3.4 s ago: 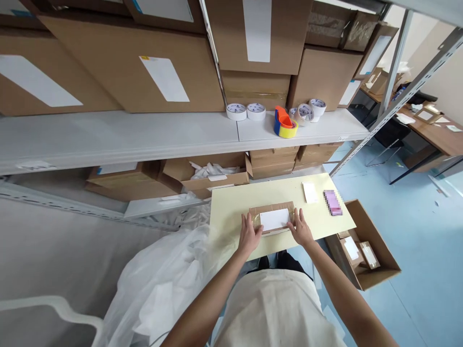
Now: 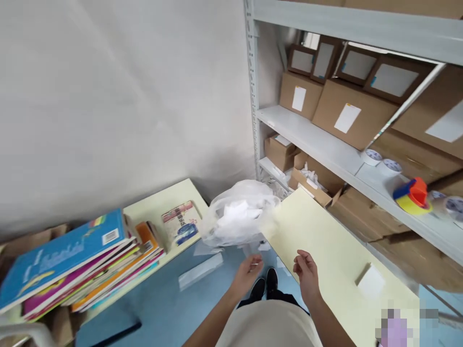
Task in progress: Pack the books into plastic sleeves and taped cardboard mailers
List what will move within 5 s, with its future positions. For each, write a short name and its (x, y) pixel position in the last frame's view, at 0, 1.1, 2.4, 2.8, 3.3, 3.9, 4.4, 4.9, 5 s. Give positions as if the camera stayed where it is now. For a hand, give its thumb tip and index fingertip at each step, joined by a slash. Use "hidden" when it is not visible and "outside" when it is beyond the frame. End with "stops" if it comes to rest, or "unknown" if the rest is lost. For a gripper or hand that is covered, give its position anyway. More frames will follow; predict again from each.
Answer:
cream paperback with red and blue cover art: (182, 223) (182, 223) (180, 226) (173, 221) (179, 231) (272, 255) (331, 263) (330, 250) (332, 245)
left hand: (265, 260)/(263, 258) (159, 273)/(162, 269) (185, 233)/(176, 238) (175, 235)/(167, 236) (150, 258)/(168, 253) (248, 262)/(258, 258) (304, 259)/(302, 256) (308, 238)/(305, 236) (308, 234)/(305, 233)
right hand: (298, 255)/(298, 253) (174, 262)/(183, 252) (187, 229)/(193, 224) (179, 215)/(183, 214) (185, 240)/(197, 234) (293, 273)/(305, 252) (366, 261)/(362, 252) (365, 248)/(365, 242) (367, 248)/(366, 238)

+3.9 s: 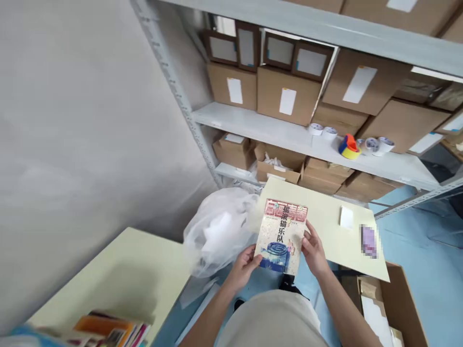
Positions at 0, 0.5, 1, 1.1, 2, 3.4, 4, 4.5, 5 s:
cream paperback with red and blue cover art: (281, 237) (324, 216) (319, 207) (318, 203) (317, 191) (319, 198) (332, 197) (337, 202) (330, 202)
left hand: (264, 255)/(268, 249) (304, 226)/(300, 226) (299, 210)/(295, 211) (298, 207)/(294, 208) (299, 196)/(296, 198) (298, 210)/(295, 209) (311, 203)/(310, 208) (324, 202)/(321, 203) (315, 201)/(308, 200)
right hand: (304, 237)/(303, 219) (341, 201)/(336, 199) (337, 194)/(335, 191) (338, 193)/(335, 188) (331, 179)/(327, 177) (339, 188)/(336, 183) (342, 183)/(339, 184) (345, 190)/(340, 187) (338, 213)/(332, 206)

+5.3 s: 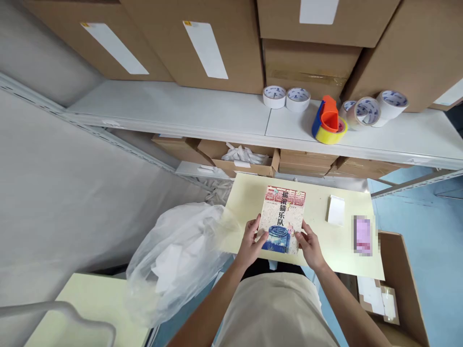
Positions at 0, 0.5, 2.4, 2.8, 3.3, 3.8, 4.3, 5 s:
cream paperback with red and blue cover art: (281, 221) (257, 207) (249, 192) stops
orange and blue tape dispenser with yellow tape: (328, 121) (328, 121) (328, 121) (330, 122) (325, 214) (320, 221) (319, 221) (322, 225)
left hand: (266, 231)/(263, 215) (250, 219)/(247, 210) (300, 156)/(299, 142) (332, 122)/(325, 114) (322, 224)/(315, 214) (317, 231)/(311, 222) unknown
right hand: (297, 232)/(296, 217) (265, 210)/(267, 207) (345, 136)/(357, 128) (334, 127)/(341, 119) (328, 226)/(334, 216) (322, 234)/(327, 223) (322, 232)/(327, 224) (315, 249)/(314, 236)

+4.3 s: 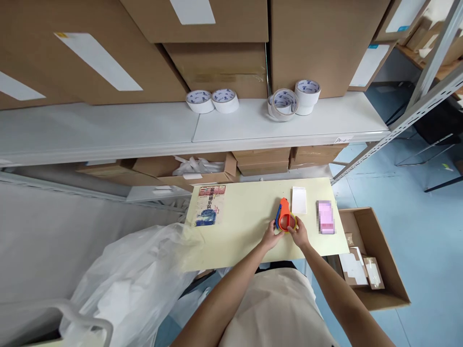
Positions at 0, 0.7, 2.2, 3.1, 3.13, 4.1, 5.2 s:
translucent white plastic sleeve: hidden hidden (83, 334) (125, 302) (126, 301) (239, 242) (233, 243)
right hand: (288, 226)/(294, 216) (278, 245)/(276, 232) outside/(32, 337) (124, 299)/(147, 266) (129, 296)/(149, 269) unknown

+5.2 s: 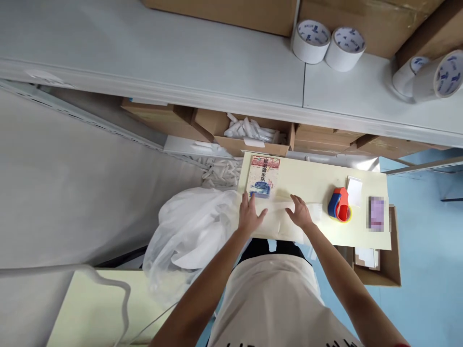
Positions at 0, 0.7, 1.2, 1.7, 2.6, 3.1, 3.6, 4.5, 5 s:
cream paperback with red and blue cover art: (263, 176) (267, 174) (286, 187) (304, 214) (305, 216) (320, 218) (296, 211) (292, 213) (302, 217)
translucent white plastic sleeve: (279, 215) (276, 216) (276, 216) (276, 216) (281, 215) (293, 217) (291, 213) (290, 217) (300, 220)
left hand: (266, 209)/(255, 193) (252, 187)/(251, 180) (271, 201)/(269, 190) (292, 223)/(291, 216) (291, 232)/(298, 221) (312, 228)/(313, 222) (292, 216)/(291, 211) (291, 226)/(285, 215) (297, 214)/(295, 217)
right hand: (288, 209)/(290, 195) (273, 186)/(275, 179) (297, 204)/(302, 190) (314, 227)/(314, 218) (321, 223)/(317, 221) (329, 231)/(331, 228) (287, 231)/(288, 221) (301, 222)/(303, 215) (301, 221)/(305, 216)

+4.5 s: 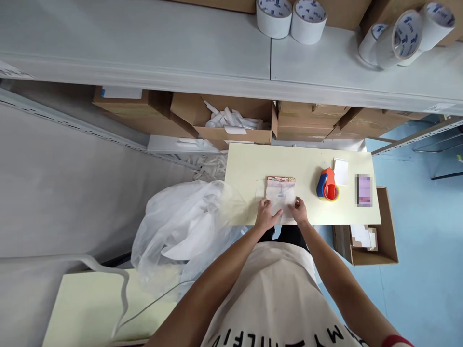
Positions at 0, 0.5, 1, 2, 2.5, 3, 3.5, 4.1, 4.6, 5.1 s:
cream paperback with red and blue cover art: (280, 199) (289, 199) (269, 195) (258, 170) (255, 167) (256, 166) (256, 166) (256, 166) hidden hidden
translucent white plastic sleeve: (279, 202) (288, 202) (269, 198) (258, 173) (255, 169) (256, 169) (256, 169) (256, 169) hidden hidden
left hand: (280, 210)/(273, 201) (284, 197)/(283, 201) unknown
right hand: (289, 205)/(291, 199) (287, 202)/(292, 197) (273, 207)/(279, 199) (264, 188)/(271, 176) (268, 190)/(274, 179) (290, 210)/(289, 203) (278, 232)/(275, 226) outside outside outside

